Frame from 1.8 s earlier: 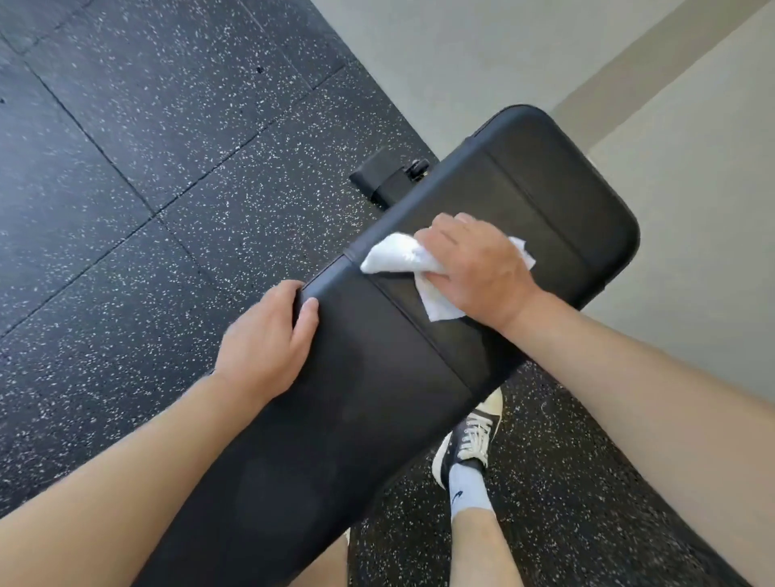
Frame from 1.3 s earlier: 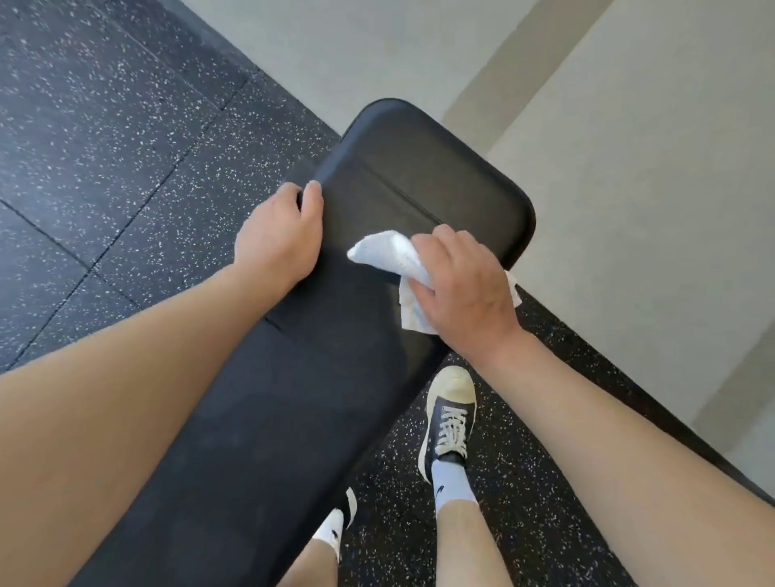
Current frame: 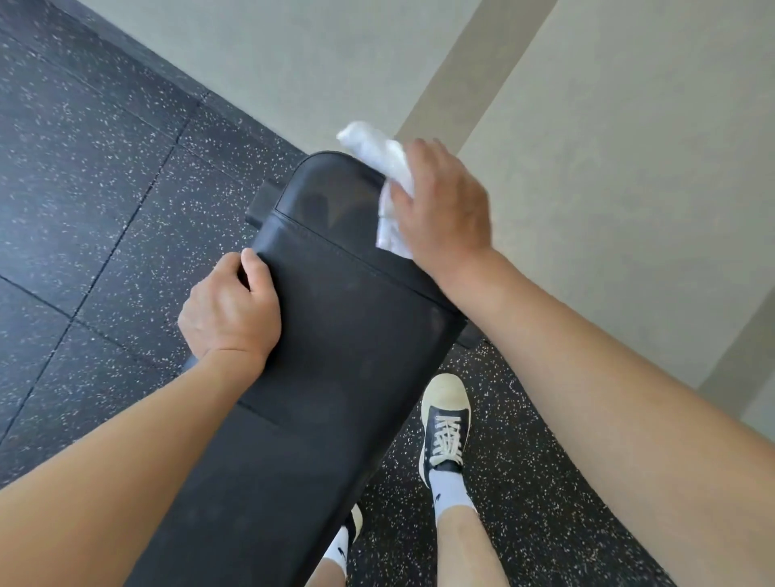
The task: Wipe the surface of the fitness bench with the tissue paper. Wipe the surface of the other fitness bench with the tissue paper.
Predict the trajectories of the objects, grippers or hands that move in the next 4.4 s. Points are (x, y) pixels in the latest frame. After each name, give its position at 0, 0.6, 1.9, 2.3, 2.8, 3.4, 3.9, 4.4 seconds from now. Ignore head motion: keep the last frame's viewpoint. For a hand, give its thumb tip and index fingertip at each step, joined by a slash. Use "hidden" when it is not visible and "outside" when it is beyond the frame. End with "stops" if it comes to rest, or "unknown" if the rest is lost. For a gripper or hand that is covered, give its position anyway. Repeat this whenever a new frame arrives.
white tissue paper: (395, 173) (326, 359) outside outside hidden hidden hidden hidden
left hand: (240, 254)/(247, 286) (242, 263)/(254, 277) outside outside unknown
right hand: (403, 182)/(413, 174) (349, 366)/(347, 358) outside outside unknown

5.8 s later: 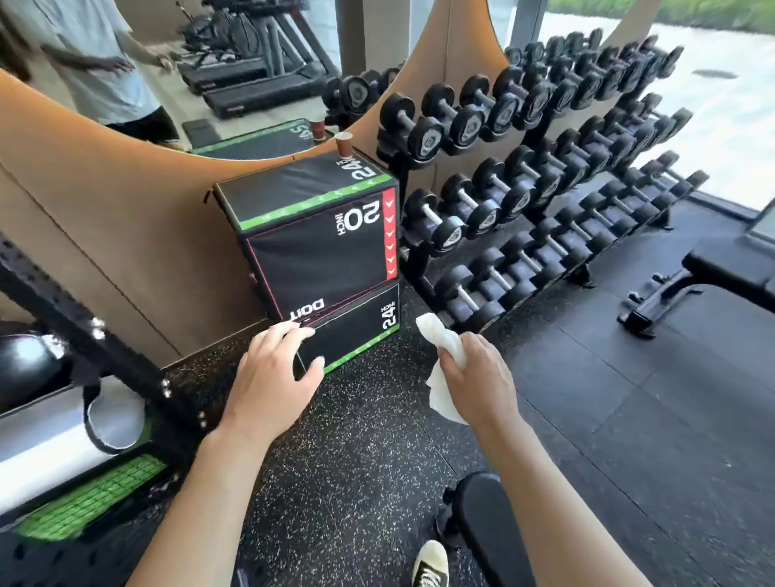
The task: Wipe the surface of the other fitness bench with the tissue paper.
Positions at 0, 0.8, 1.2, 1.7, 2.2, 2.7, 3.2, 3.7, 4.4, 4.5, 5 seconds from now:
white tissue paper: (448, 346) (582, 247) (616, 217) (656, 180) (735, 176) outside outside outside outside outside outside
left hand: (317, 359)/(311, 334) (499, 219)/(498, 205) (548, 184)/(554, 174) (582, 154)/(593, 145) (650, 148)/(659, 139) (741, 146)/(744, 137) outside outside outside outside outside
right hand: (446, 348)/(461, 364) (580, 248)/(586, 260) (615, 219)/(614, 227) (652, 180)/(647, 190) (730, 177)/(726, 186) outside outside outside outside outside outside

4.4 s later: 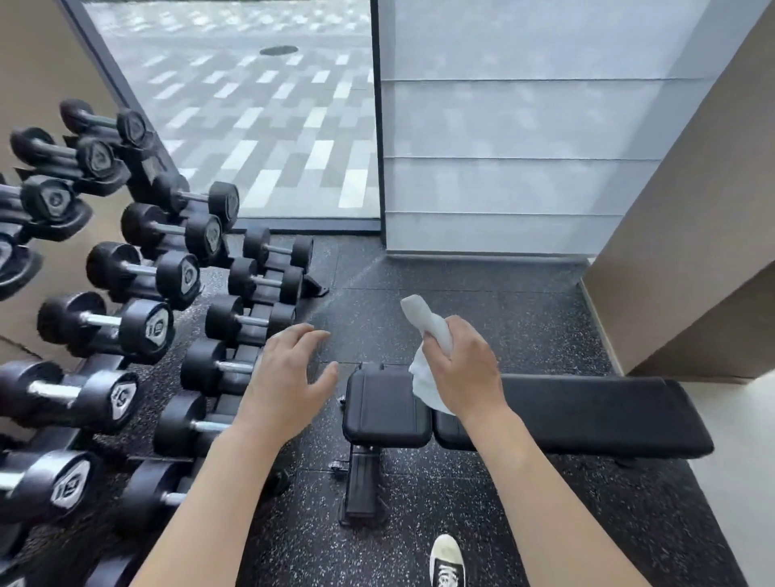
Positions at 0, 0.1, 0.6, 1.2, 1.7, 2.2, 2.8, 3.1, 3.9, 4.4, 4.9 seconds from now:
white tissue paper: (436, 330) (438, 316) (415, 335) (368, 375) (343, 377) (343, 384) (347, 415) (352, 364) (400, 368) (415, 367) (367, 401)
left hand: (333, 364)/(326, 333) (342, 344)/(334, 318) (346, 352)/(343, 336) (348, 406)/(342, 387) (354, 437)/(341, 407) (355, 443)/(342, 419) (352, 441)/(343, 422) (354, 439)/(341, 416) (354, 386)/(349, 375) stops
right hand: (433, 336)/(442, 349) (435, 321)/(441, 328) (410, 338)/(416, 338) (366, 377)/(367, 375) (347, 383)/(351, 377) (344, 391)/(350, 383) (347, 416)/(353, 412) (351, 369)/(357, 365) (399, 367)/(406, 369) (413, 370)/(419, 370) (374, 406)/(375, 401)

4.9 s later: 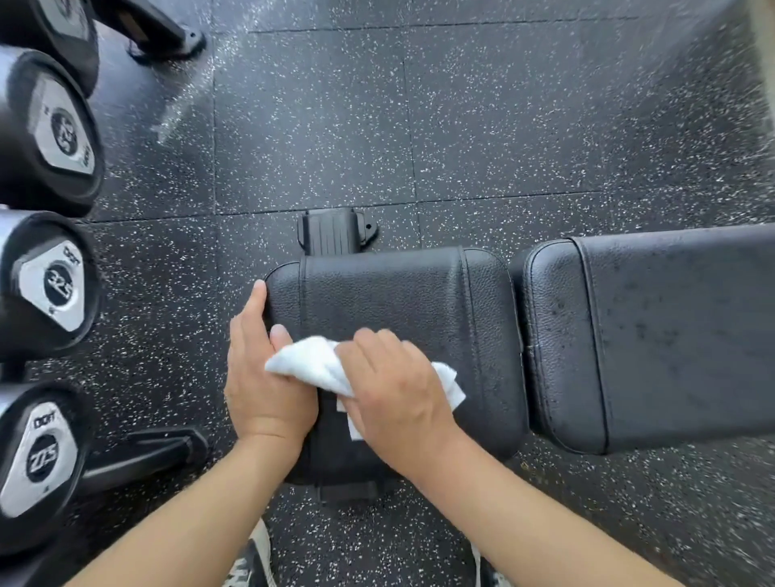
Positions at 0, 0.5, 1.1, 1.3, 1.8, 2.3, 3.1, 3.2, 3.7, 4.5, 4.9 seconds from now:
white tissue paper: (327, 368) (365, 256) (337, 312) (326, 460) (291, 421) (385, 449) (339, 450) (405, 443) (474, 233) (446, 220) (536, 405)
left hand: (278, 330)/(258, 283) (274, 327)/(257, 285) (276, 328)/(261, 288) (275, 329)/(261, 289) (267, 333)/(262, 290) (262, 340)/(256, 291) (267, 393)/(256, 347) (292, 386)/(270, 329) (420, 266)/(414, 246) (398, 251)/(387, 262) (394, 247)/(385, 250)
right hand: (353, 379)/(355, 365) (377, 273)/(385, 261) (350, 325)/(360, 307) (351, 452)/(341, 440) (307, 431)/(307, 416) (388, 457)/(392, 434) (357, 448)/(344, 425) (419, 442)/(405, 419) (480, 245)/(491, 239) (463, 236)/(461, 222) (574, 389)/(561, 396)

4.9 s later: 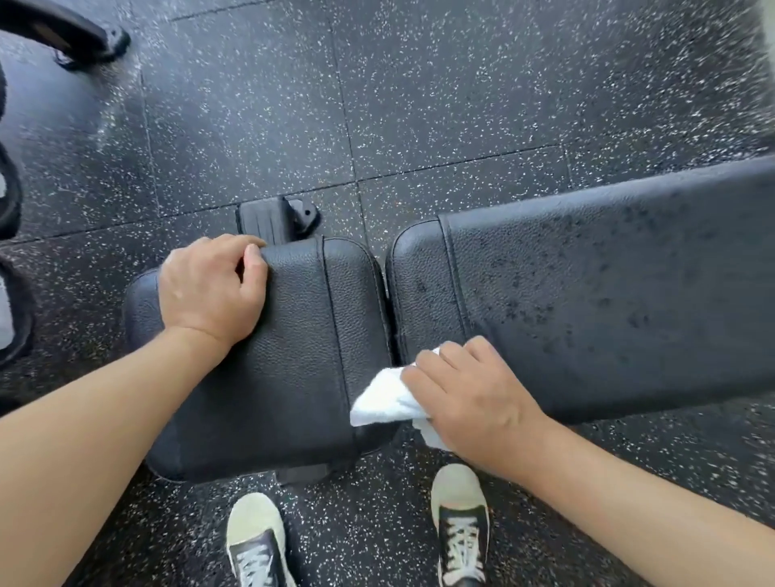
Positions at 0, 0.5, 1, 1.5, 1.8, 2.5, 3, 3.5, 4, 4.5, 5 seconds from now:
white tissue paper: (396, 396) (374, 303) (415, 221) (506, 352) (520, 194) (528, 210) (534, 323) (484, 289) (481, 229) (598, 348) (495, 392)
left hand: (249, 246)/(258, 247) (249, 247)/(253, 264) (285, 344)/(279, 286) (406, 329)/(393, 270) (416, 309)/(398, 252) stops
right hand: (437, 377)/(424, 385) (389, 322)/(398, 302) (430, 234)/(438, 229) (531, 359)/(525, 341) (532, 211)/(542, 201) (519, 208)/(548, 207) (531, 317)/(554, 327) (477, 285)/(507, 291) (469, 219)/(503, 232) (586, 334)/(615, 344) (486, 379)/(511, 382)

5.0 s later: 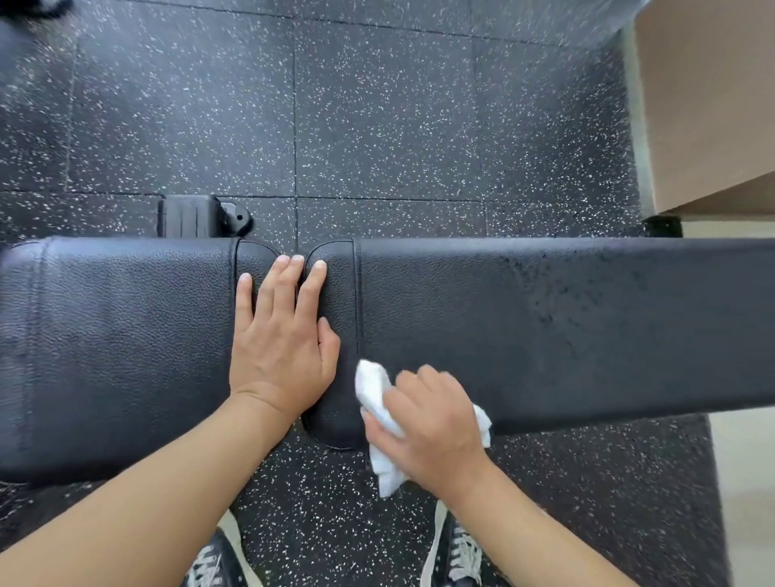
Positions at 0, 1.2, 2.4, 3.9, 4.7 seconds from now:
white tissue paper: (381, 405) (447, 316) (574, 389) (517, 265) (500, 287)
left hand: (320, 319)/(310, 261) (325, 323)/(315, 265) (469, 279)/(469, 235) stops
right hand: (375, 392)/(397, 397) (445, 313)/(461, 314) (567, 375)/(585, 387) (521, 251)/(527, 247) (497, 278)/(506, 273)

